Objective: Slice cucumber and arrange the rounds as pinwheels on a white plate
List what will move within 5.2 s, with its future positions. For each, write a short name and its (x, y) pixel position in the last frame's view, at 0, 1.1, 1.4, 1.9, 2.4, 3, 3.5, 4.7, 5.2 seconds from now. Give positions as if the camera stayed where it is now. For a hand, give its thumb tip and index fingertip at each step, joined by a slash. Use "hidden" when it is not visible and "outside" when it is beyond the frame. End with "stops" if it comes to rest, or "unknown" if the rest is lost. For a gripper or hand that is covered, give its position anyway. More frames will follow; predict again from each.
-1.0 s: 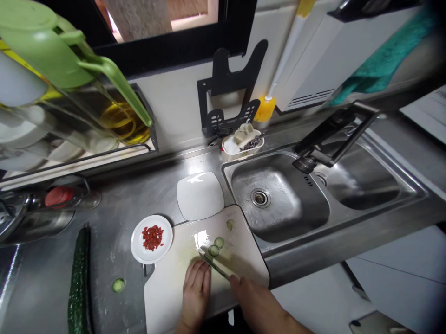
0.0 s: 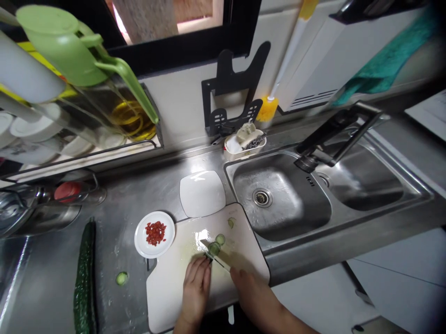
kitchen knife: (218, 260) (223, 269) (221, 268) (216, 263) (211, 259) (210, 256) (211, 258) (230, 262) (233, 269)
shorter cut cucumber: (207, 257) (207, 258) (206, 259) (205, 258) (205, 259) (183, 277) (149, 281) (148, 295) (148, 295)
left hand: (206, 269)/(211, 259) (206, 270)/(209, 263) (206, 270)/(209, 263) (205, 270)/(209, 262) (206, 270)/(209, 262) (186, 278)/(184, 264) (152, 278)/(147, 265) (226, 277)/(227, 259) (224, 262)/(227, 262)
right hand: (245, 283)/(230, 274) (251, 291)/(238, 289) (249, 290)/(236, 287) (243, 283)/(231, 282) (232, 275)/(223, 274) (232, 274)/(219, 268) (235, 277)/(221, 270) (254, 278)/(238, 262) (258, 285)/(240, 268)

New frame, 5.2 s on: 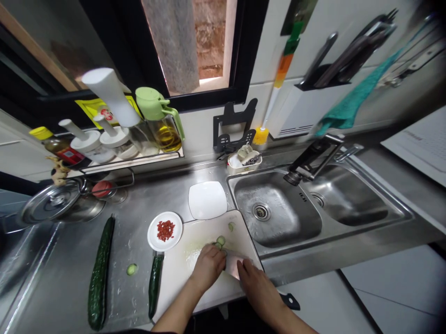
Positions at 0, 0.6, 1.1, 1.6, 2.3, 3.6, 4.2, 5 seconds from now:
kitchen knife: (231, 263) (231, 272) (219, 263) (218, 263) (224, 270) (228, 270) (228, 269) (220, 262)
cucumber slice: hidden (205, 250) (203, 253) (202, 253) (202, 252) (184, 248) stops
cucumber slice: hidden hidden hidden hidden hidden (211, 244) (212, 244) (205, 251)
left hand: (223, 256)/(226, 257) (202, 249)/(204, 254) (195, 253)/(199, 256) (195, 253)/(199, 256) (195, 253)/(199, 256) (206, 244)/(208, 244) (206, 244)/(209, 242) (198, 251)/(201, 250)
right hand: (252, 278)/(237, 263) (258, 294)/(247, 294) (242, 283)/(231, 281) (240, 284)/(229, 279) (250, 294)/(236, 284) (254, 294)/(240, 286) (252, 291)/(239, 285) (242, 281)/(231, 276)

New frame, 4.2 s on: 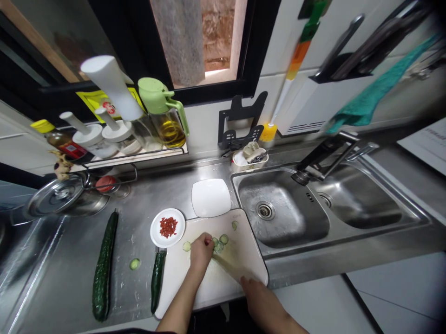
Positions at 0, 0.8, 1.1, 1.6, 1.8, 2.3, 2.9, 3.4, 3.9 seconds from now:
kitchen knife: (231, 268) (223, 261) (223, 262) (224, 263) (230, 267) stops
cucumber slice: (215, 242) (208, 249) (208, 248) (207, 249) (207, 249) (187, 245) stops
left hand: (209, 243)/(212, 240) (201, 249)/(204, 248) (201, 249)/(204, 249) (201, 249)/(204, 248) (201, 249)/(204, 249) (182, 248)/(183, 247) (209, 248)/(209, 247) (213, 249)/(214, 249) (214, 249)/(216, 248)
right hand: (256, 292)/(242, 285) (246, 282)/(234, 276) (245, 282)/(234, 277) (246, 287)/(234, 277) (254, 293)/(241, 283) (257, 295)/(243, 286) stops

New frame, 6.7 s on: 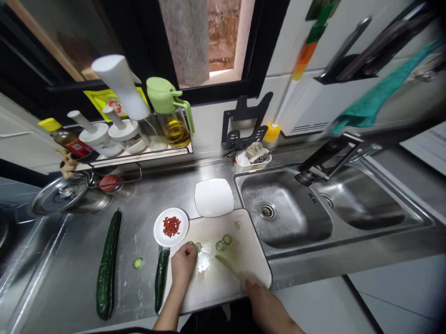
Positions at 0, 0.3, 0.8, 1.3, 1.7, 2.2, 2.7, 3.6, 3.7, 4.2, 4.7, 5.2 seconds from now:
cucumber slice: (220, 246) (220, 246) (220, 246) (220, 246) (219, 246) (210, 249) (211, 248) (210, 248) (210, 248) (190, 245) stops
left hand: (194, 247)/(196, 251) (184, 247)/(186, 249) (207, 246)/(207, 240) (215, 249)/(217, 246) (214, 248)/(217, 247) (205, 249)/(208, 249) (204, 249)/(207, 248) (205, 248)/(208, 249) (204, 248)/(207, 249) (184, 247)/(186, 246) (204, 245)/(204, 241) (219, 248)/(226, 244)

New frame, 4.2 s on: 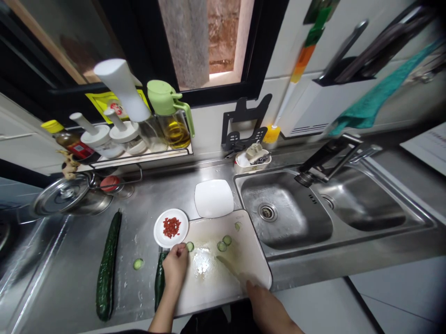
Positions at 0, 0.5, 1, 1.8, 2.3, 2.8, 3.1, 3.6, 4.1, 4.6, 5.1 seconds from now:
kitchen knife: (234, 270) (235, 271) (235, 271) (234, 269) (225, 263) (224, 262) (228, 267) (232, 270) stops
cucumber slice: (221, 246) (221, 246) (223, 247) (210, 252) (209, 252) (210, 251) (209, 251) (190, 246) stops
left hand: (184, 248)/(186, 247) (203, 246)/(204, 242) (219, 249)/(225, 245) (204, 251)/(207, 252) (203, 252)/(206, 252) (203, 252)/(206, 253) (204, 251)/(207, 253) (185, 248)/(186, 248) (205, 247)/(205, 242) (217, 250)/(218, 246) (219, 249)/(220, 245)
right hand: (258, 297)/(246, 286) (260, 297)/(247, 286) (261, 298)/(248, 287) (261, 297)/(246, 286) (248, 288)/(235, 278) (244, 287)/(234, 279) (251, 295)/(239, 282) (259, 298)/(245, 287) stops

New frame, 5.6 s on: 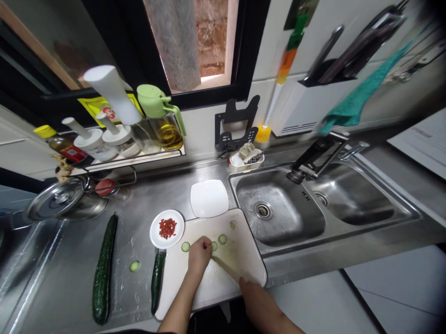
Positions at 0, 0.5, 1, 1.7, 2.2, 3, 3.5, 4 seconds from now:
kitchen knife: (228, 269) (224, 258) (222, 258) (230, 267) (231, 267) (232, 269) (231, 268) (228, 263)
cucumber slice: (214, 246) (208, 247) (208, 247) (198, 245) (186, 246) stops
cucumber slice: (222, 239) (222, 239) (222, 239) (222, 239) (222, 239) (223, 239) (216, 242) (207, 248)
left hand: (208, 246)/(211, 245) (202, 248)/(205, 248) (202, 248)/(205, 248) (195, 246)/(196, 247) (182, 247)/(183, 246) (221, 239)/(223, 236) (211, 243)/(214, 244) (202, 248)/(204, 250)
right hand: (253, 293)/(241, 283) (246, 284)/(234, 274) (243, 282)/(232, 273) (254, 294)/(242, 282) (254, 293)/(242, 281) (255, 294)/(243, 282) (255, 294)/(243, 281) (252, 289)/(238, 278)

